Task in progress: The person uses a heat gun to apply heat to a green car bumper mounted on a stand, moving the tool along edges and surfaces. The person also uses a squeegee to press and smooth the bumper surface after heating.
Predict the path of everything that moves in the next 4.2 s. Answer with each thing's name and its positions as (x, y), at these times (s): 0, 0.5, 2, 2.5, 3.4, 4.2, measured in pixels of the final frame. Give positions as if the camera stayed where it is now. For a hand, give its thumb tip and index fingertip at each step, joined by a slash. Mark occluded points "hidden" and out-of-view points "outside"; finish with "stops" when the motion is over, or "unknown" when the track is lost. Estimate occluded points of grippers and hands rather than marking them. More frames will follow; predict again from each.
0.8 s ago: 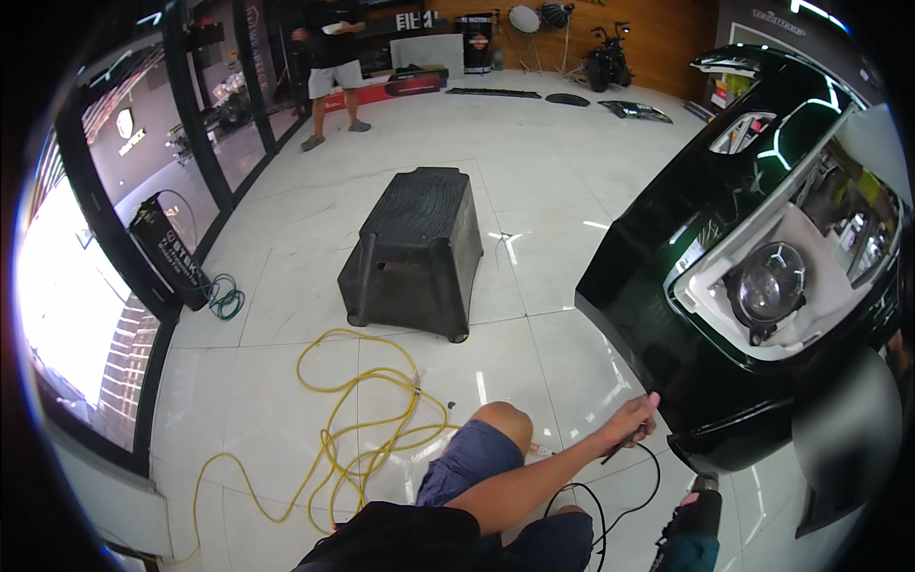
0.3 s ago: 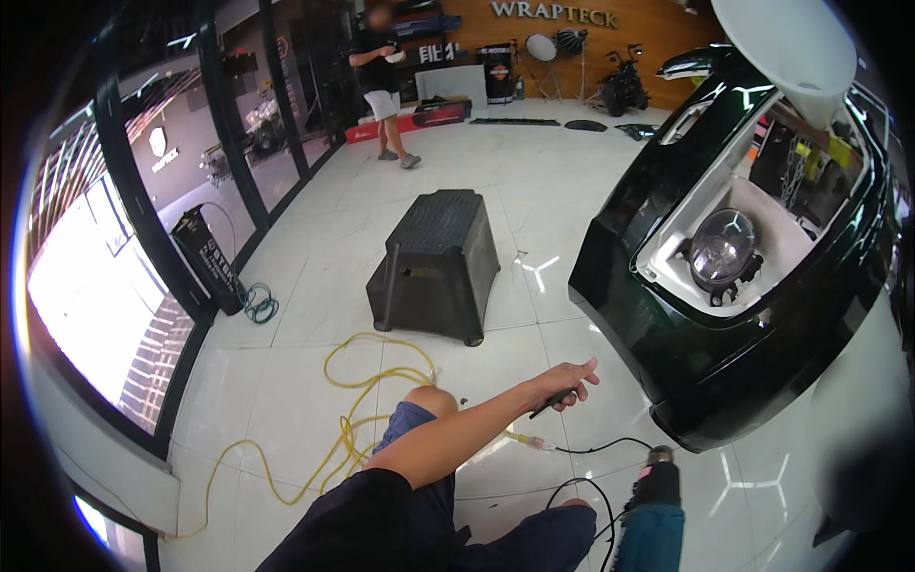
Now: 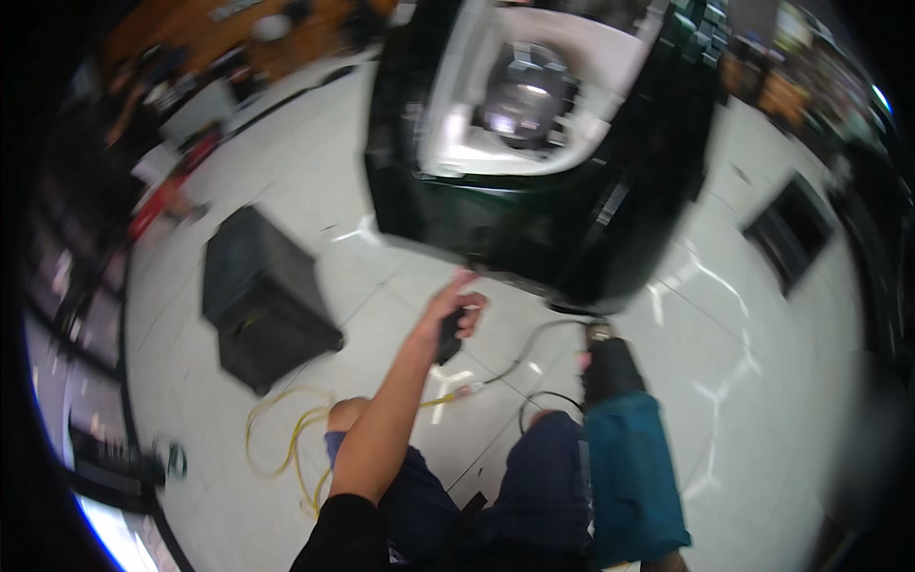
teal heat gun: hidden (563, 451) (416, 351) stops
black squeegee: (450, 335) (440, 349) (650, 367) (625, 349) (624, 343) (640, 324)
left hand: (462, 279)/(483, 280) (464, 294)/(489, 312) (503, 290)/(530, 286) (507, 299)/(535, 292) (502, 300)/(534, 295) (504, 305)/(532, 300)

